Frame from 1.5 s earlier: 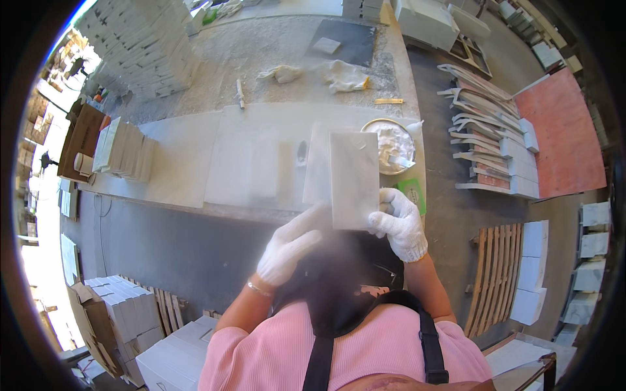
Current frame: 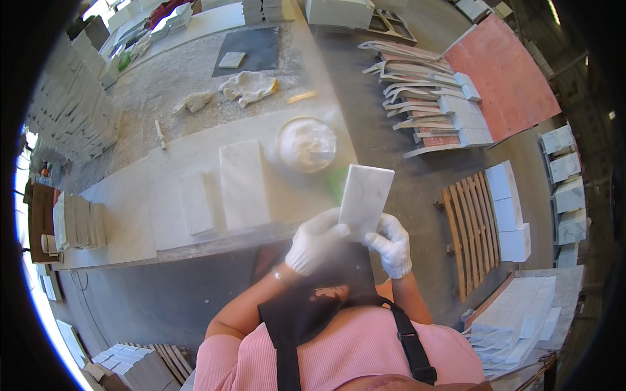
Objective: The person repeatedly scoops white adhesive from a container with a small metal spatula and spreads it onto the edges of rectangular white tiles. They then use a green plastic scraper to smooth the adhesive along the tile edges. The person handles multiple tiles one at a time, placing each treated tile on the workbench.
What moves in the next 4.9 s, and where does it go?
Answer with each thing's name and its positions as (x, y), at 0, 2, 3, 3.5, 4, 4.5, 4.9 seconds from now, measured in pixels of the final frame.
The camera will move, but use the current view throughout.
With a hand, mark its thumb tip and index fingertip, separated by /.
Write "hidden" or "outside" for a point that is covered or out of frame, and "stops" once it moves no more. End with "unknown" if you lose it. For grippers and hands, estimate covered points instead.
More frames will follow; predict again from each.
white marble tile: (364, 202) (257, 190) (269, 200) stops
green plastic scraper block: (338, 182) (341, 186) (306, 196) (296, 186) (301, 193) (309, 196) (327, 193)
left hand: (347, 227)/(346, 213) (251, 165)/(257, 159) (258, 174)/(262, 153) stops
right hand: (368, 235)/(368, 218) (340, 203)/(352, 176) (320, 202)/(310, 172) (315, 202)/(306, 169) (311, 205)/(304, 169) (323, 209)/(314, 178) (332, 210)/(332, 181)

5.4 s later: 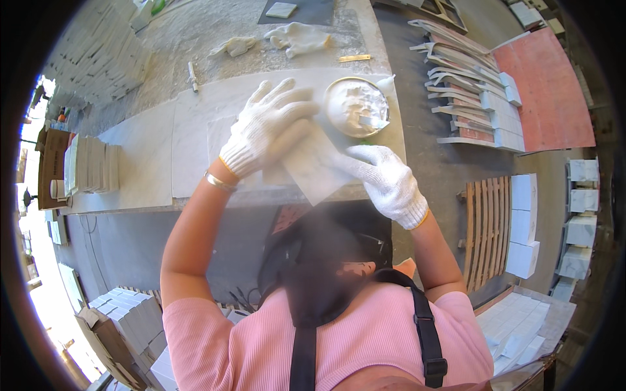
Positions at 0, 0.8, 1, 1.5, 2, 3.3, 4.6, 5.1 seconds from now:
small metal spatula: (375, 122) (370, 117) (378, 116) (341, 172) (347, 179) (339, 193) (340, 178) (371, 175)
right hand: (371, 175)/(344, 160) (373, 122)/(374, 115) (398, 125)/(395, 111) (360, 190)/(347, 160) (361, 191)/(348, 160) (352, 201)/(335, 178) (350, 193)/(340, 166) (365, 174)/(365, 164)

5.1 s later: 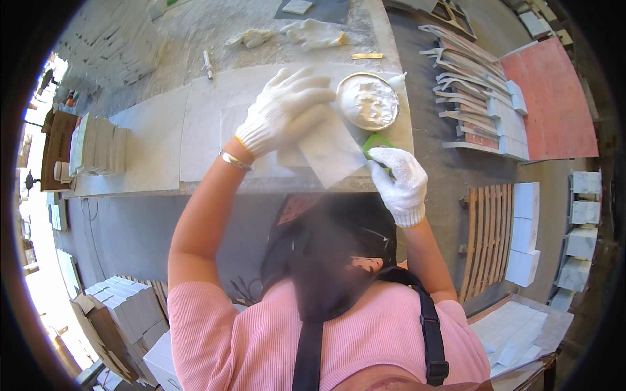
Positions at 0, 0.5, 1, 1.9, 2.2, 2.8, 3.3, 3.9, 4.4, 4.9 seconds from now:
small metal spatula: (381, 166) (401, 158) (351, 165) (347, 168) (340, 176) (378, 111) (384, 123) stops
small folded gray-white sandpaper: hidden hidden (270, 108) (270, 108) (270, 108) (270, 108) (270, 108) (270, 108) (270, 108) (236, 95)
left hand: (320, 111)/(327, 95) (329, 146)/(330, 107) (294, 175)/(294, 149) (305, 172)/(303, 147) (305, 174)/(305, 148) (315, 168)/(311, 150) (306, 178)/(305, 158) (237, 146)/(231, 131) (278, 132)/(274, 123) (263, 130)/(252, 120)
right hand: (376, 165)/(376, 154) (401, 171)/(405, 154) (374, 168)/(370, 149) (361, 177)/(359, 160) (350, 187)/(348, 169) (379, 123)/(379, 120) (388, 104)/(387, 94) (410, 172)/(411, 165) (417, 168)/(416, 160) (396, 168)/(393, 157)

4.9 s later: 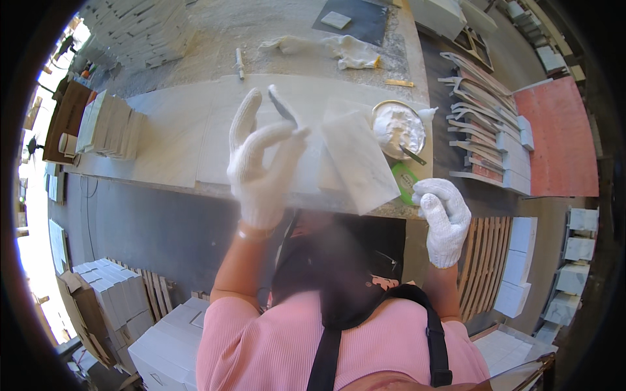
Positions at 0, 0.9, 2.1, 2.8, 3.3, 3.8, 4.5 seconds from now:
white marble tile: (360, 161) (359, 163) (361, 162) (360, 157) (258, 126) (266, 136) (274, 144)
small folded gray-white sandpaper: (282, 106) (384, 178) (361, 206) (424, 161) (372, 85) (352, 87) (357, 87)
left hand: (303, 147)/(294, 135) (342, 196)/(345, 140) (339, 192)/(349, 142) (338, 188)/(356, 172) (248, 140)/(257, 126) (257, 170)/(271, 164) (334, 118)/(329, 100)
right hand: (422, 201)/(421, 190) (405, 194)/(405, 182) (391, 208)/(372, 198) (433, 177)/(435, 163) (389, 96)/(384, 88) (361, 92)/(360, 84) (386, 127)/(391, 101)

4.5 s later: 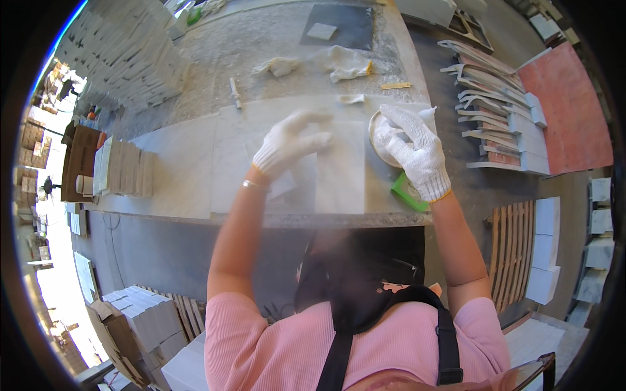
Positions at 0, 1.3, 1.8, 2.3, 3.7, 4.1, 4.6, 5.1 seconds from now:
white marble tile: (340, 166) hidden (199, 180) stops
white marble tile: hidden (341, 168) (341, 168) (341, 168) (341, 168) (341, 168) (348, 199) (350, 211)
left hand: (330, 138)/(324, 118) (241, 178)/(247, 165) (197, 183)/(183, 179) (293, 164)/(263, 128) (332, 262)/(332, 230) (319, 223)/(317, 195) (311, 229)/(322, 216) (334, 233)/(335, 216)
right hand: (383, 137)/(384, 110) (375, 212)/(373, 184) (389, 207)/(389, 181) (395, 212)/(397, 187) (385, 210)/(382, 182) (376, 221)/(372, 192) (388, 210)/(371, 215) (368, 240)/(364, 232)

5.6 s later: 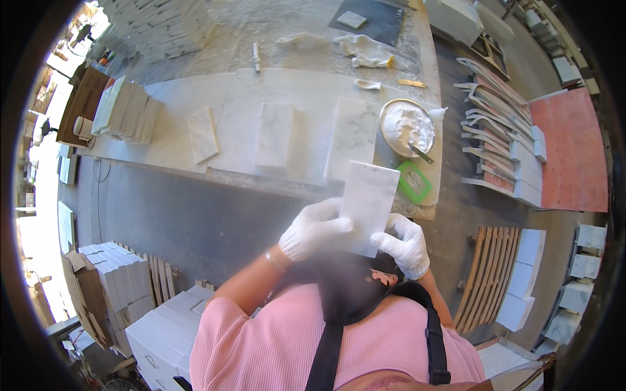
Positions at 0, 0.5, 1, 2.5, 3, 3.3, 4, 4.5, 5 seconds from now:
white marble tile: (367, 208) (388, 224) (403, 229) (410, 201) (413, 188) (415, 181) (417, 171) stops
small metal spatula: (421, 153) (421, 153) (421, 153) (421, 153) (419, 148) (418, 146) (426, 140) (432, 137) (433, 133)
left hand: (352, 224)/(356, 207) (367, 235)/(373, 218) (379, 236)/(382, 222) (400, 193)/(396, 189) (402, 188)/(397, 185) (406, 183)/(401, 180) (406, 172)/(405, 173) stops
right hand: (373, 237)/(372, 227) (424, 200)/(411, 201) (446, 210)/(424, 211) (441, 163)/(444, 158) (416, 157)/(413, 148) (424, 150)/(420, 145) (432, 143)/(427, 139) (443, 142)/(438, 135) (446, 144)/(442, 135)

